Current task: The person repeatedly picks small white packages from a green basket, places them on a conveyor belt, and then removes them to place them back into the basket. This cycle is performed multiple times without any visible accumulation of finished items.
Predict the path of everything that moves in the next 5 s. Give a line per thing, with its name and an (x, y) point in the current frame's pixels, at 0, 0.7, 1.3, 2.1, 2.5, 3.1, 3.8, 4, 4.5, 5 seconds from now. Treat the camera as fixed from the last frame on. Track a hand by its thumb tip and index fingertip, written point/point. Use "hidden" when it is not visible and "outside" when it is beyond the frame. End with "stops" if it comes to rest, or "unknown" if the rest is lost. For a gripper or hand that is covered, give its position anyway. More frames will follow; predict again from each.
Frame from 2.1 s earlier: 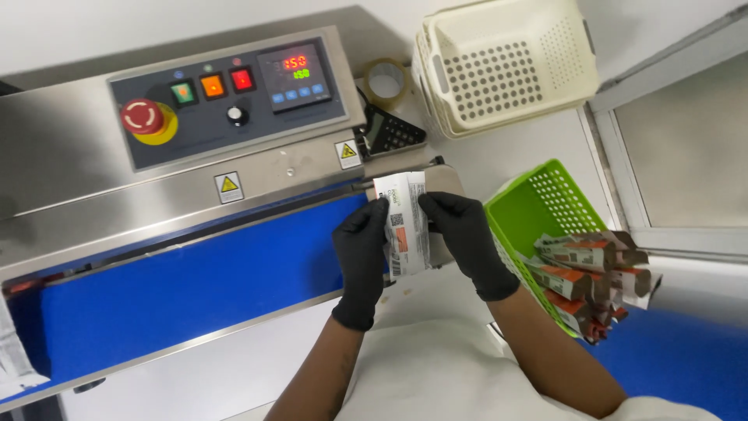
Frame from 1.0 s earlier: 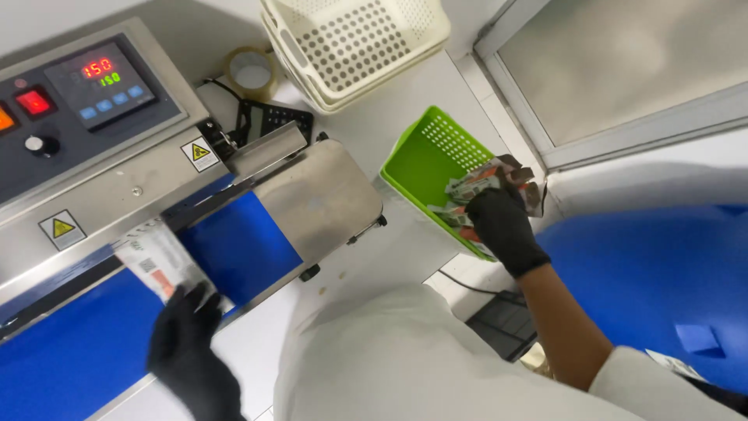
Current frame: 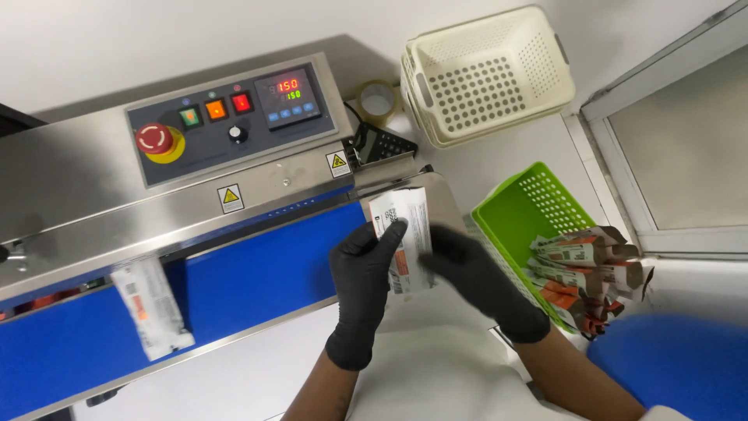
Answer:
white and orange pouch: (403, 237) (343, 203) (319, 238) (149, 312) (149, 312) (149, 312) hidden hidden hidden hidden
white and orange pouch: hidden hidden (563, 246) (420, 239) (400, 232) (368, 219) (287, 242) (269, 271) stops
white and orange pouch: hidden hidden hidden hidden hidden hidden (595, 242) (614, 238) (418, 269) (374, 205)
left hand: (411, 217)/(395, 210) (338, 192)/(339, 198) (303, 274)/(307, 265) (433, 258)/(414, 229) (398, 218)/(391, 217) (353, 194)/(354, 202) (293, 272)/(294, 263) (384, 273)/(389, 262) (414, 238)/(404, 240) (372, 191)/(373, 203)
right hand: (405, 258)/(408, 234) (367, 192)/(371, 191) (576, 259)/(575, 235) (407, 297)/(408, 280) (410, 229)/(411, 214) (370, 191)/(374, 192) (594, 229)/(597, 231) (566, 230)/(564, 228) (422, 257)/(427, 236) (393, 195)/(398, 194)

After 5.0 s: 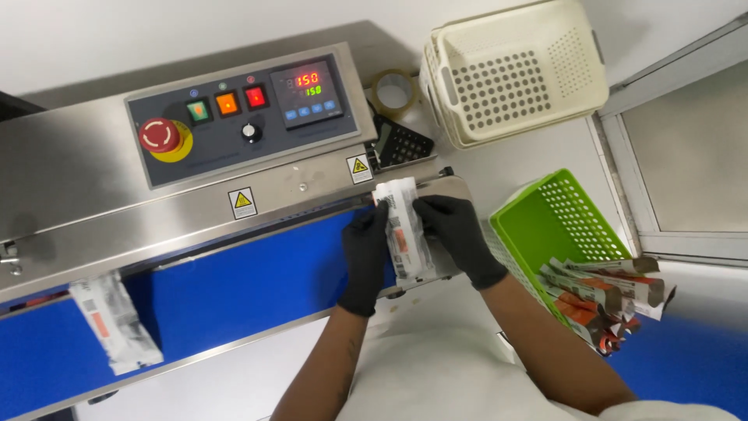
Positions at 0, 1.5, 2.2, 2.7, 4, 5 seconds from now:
white and orange pouch: (403, 230) (18, 373) (18, 373) (18, 373) hidden hidden
white and orange pouch: hidden (444, 313) (410, 272) (389, 224) (233, 345) (233, 345)
left hand: (389, 198)/(389, 211) (461, 322)/(447, 295) (412, 249)/(404, 259) (367, 195)/(366, 197) (495, 306)/(474, 279) (387, 193)/(385, 204)
right hand: (411, 203)/(415, 201) (490, 303)/(497, 234) (424, 251)/(428, 235) (398, 198)/(404, 195) (519, 318)/(555, 231) (403, 194)/(408, 192)

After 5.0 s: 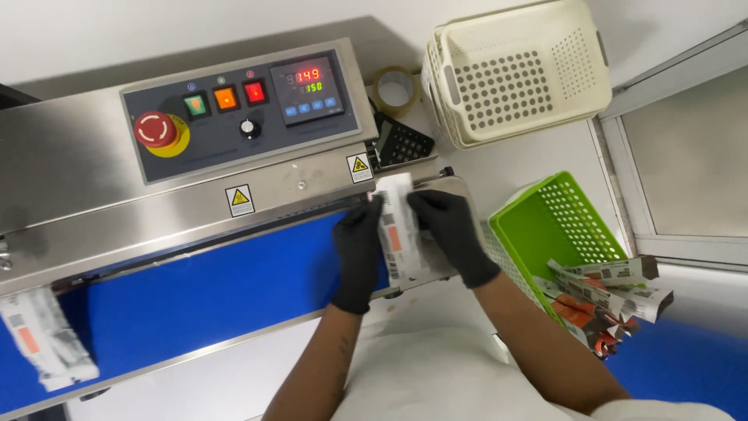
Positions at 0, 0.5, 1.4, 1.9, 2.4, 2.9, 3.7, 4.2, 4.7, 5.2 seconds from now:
white and orange pouch: (399, 228) outside outside outside outside outside hidden hidden hidden hidden
white and orange pouch: hidden hidden (563, 388) (468, 339) (448, 284) (410, 234) (104, 408) stops
white and orange pouch: hidden hidden hidden hidden hidden hidden (602, 292) (498, 312) (433, 282) (413, 288)
left hand: (387, 194)/(384, 205) (273, 264)/(276, 258) (465, 299)/(444, 255) (457, 238)/(433, 237) (426, 229)/(412, 225) (390, 199)/(389, 202) (285, 298)/(276, 290) (501, 322)/(494, 285) (494, 275)/(469, 259) (416, 211)/(387, 199)
right hand: (403, 195)/(408, 193) (457, 204)/(452, 195) (507, 326)/(520, 243) (408, 314)/(412, 301) (424, 266)/(423, 239) (411, 202)/(413, 201) (597, 291)/(612, 279) (547, 339)/(553, 325) (431, 341)/(434, 330) (417, 338)/(417, 319)

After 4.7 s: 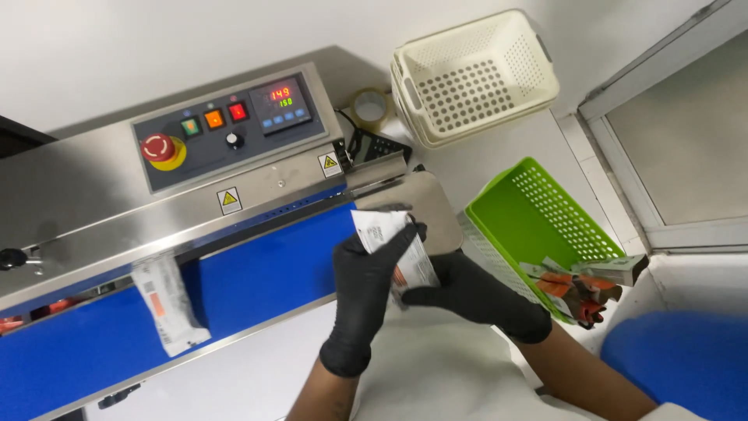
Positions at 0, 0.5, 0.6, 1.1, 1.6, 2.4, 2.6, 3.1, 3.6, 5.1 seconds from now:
white and orange pouch: (394, 248) (383, 261) (386, 253) (392, 251) (405, 264) (391, 234) (387, 222) (355, 232) (284, 250) (284, 250)
white and orange pouch: hidden hidden hidden hidden hidden (603, 257) (603, 257) (603, 257) (601, 260) (368, 183)
left hand: (431, 222)/(413, 216) (347, 166)/(326, 161) (334, 167)/(319, 155) (382, 245)/(381, 241) (387, 259)/(389, 249) (380, 218)/(375, 223) (373, 198)/(373, 205) (323, 198)/(325, 202) (244, 305)/(246, 293) (410, 213)/(373, 185)
right hand: (395, 298)/(399, 291) (382, 296)/(384, 283) (382, 293)/(382, 280) (411, 243)/(408, 204) (427, 261)/(424, 236) (399, 217)/(400, 206) (393, 198)/(397, 195) (360, 195)/(365, 193) (596, 239)/(632, 221) (396, 206)/(396, 198)

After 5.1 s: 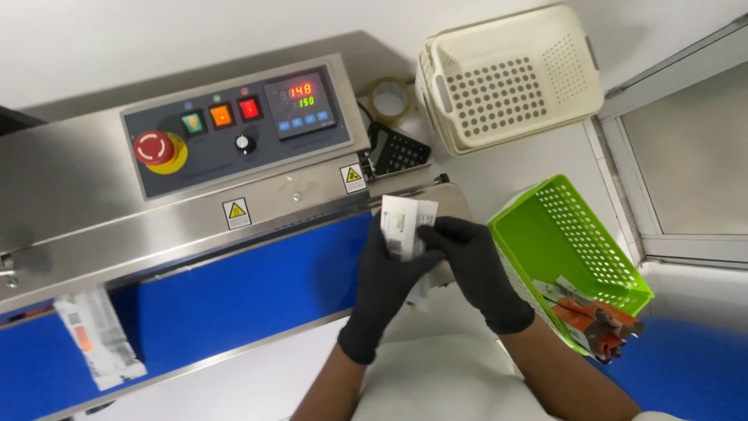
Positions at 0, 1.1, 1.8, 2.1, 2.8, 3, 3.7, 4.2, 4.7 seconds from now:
white and orange pouch: (408, 234) (379, 238) (147, 366) (147, 366) (147, 366) (147, 366) (147, 366) hidden hidden
white and orange pouch: hidden hidden (608, 319) (614, 344) (452, 308) (434, 282) (353, 254) (304, 278) (234, 342)
white and orange pouch: hidden hidden hidden hidden hidden hidden hidden (618, 327) outside
left hand: (438, 249)/(397, 210) (359, 203)/(357, 212) (277, 326)/(276, 313) (459, 349)/(450, 306) (447, 273)/(427, 263) (425, 244)/(415, 242) (304, 230)/(306, 232) (310, 311)/(310, 297) (493, 327)/(476, 294)
right hand: (421, 235)/(421, 225) (377, 201)/(384, 202) (578, 303)/(595, 294) (595, 331)/(608, 346) (431, 330)/(427, 302) (438, 254)/(440, 239) (385, 216)/(388, 212) (602, 316)/(609, 315) (523, 342)/(535, 300)

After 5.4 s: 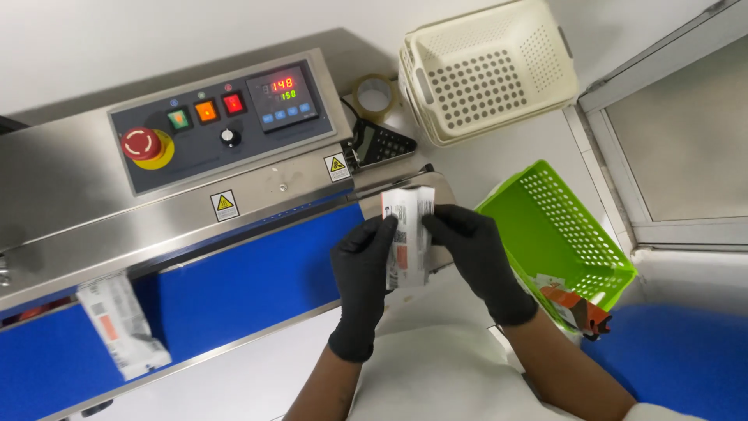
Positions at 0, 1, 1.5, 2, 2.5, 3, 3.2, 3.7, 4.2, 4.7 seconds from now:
white and orange pouch: (408, 236) (145, 353) (145, 353) (145, 353) (145, 353) (145, 353) (145, 353) hidden hidden hidden
white and orange pouch: hidden hidden (520, 288) (418, 252) (407, 242) (407, 239) (400, 229) (357, 239) (282, 258) (282, 258)
white and orange pouch: hidden hidden hidden (576, 305) (576, 305) (576, 305) (576, 305) (576, 305) (564, 298) (546, 288)
left hand: (404, 219)/(396, 222) (264, 308)/(248, 297) (483, 335)/(450, 269) (465, 267)/(435, 246) (423, 236)/(405, 226) (403, 225)/(392, 220) (394, 203)/(386, 208) (325, 197)/(321, 203) (263, 323)/(259, 308) (484, 337)/(461, 265)
right hand: (416, 220)/(419, 210) (524, 264)/(528, 248) (552, 305)/(553, 293) (425, 315)/(419, 291) (406, 277)/(401, 257) (421, 220)/(424, 213) (407, 201)/(411, 199) (357, 193)/(362, 191) (529, 257)/(535, 245) (565, 295)/(563, 282)

